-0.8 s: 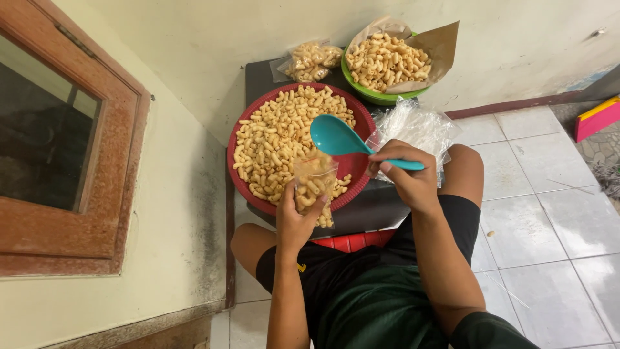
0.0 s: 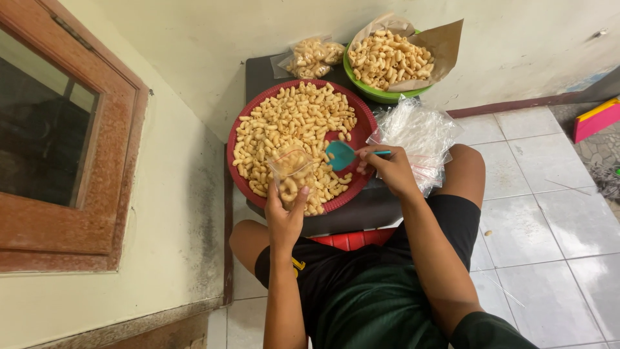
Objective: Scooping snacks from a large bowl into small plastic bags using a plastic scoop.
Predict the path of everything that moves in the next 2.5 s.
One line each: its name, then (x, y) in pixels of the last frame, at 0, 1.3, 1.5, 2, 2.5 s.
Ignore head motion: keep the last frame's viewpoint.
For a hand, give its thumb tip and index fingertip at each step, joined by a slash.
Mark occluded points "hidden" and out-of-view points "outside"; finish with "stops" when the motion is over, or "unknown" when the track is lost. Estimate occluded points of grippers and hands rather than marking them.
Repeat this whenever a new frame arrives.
teal plastic scoop: (352, 154) (361, 135) (368, 138) (355, 150) (354, 155)
small clear plastic bag of snacks: (292, 174) (311, 179) (296, 176) (294, 174) (299, 177)
left hand: (309, 184)/(284, 166) (321, 192)/(302, 176) (312, 188)/(290, 174) (312, 185)/(283, 167) (315, 187)/(294, 173)
right hand: (362, 154)/(358, 151) (375, 154)/(372, 148) (372, 149)/(369, 141) (363, 154)/(358, 148) (364, 157)/(358, 153)

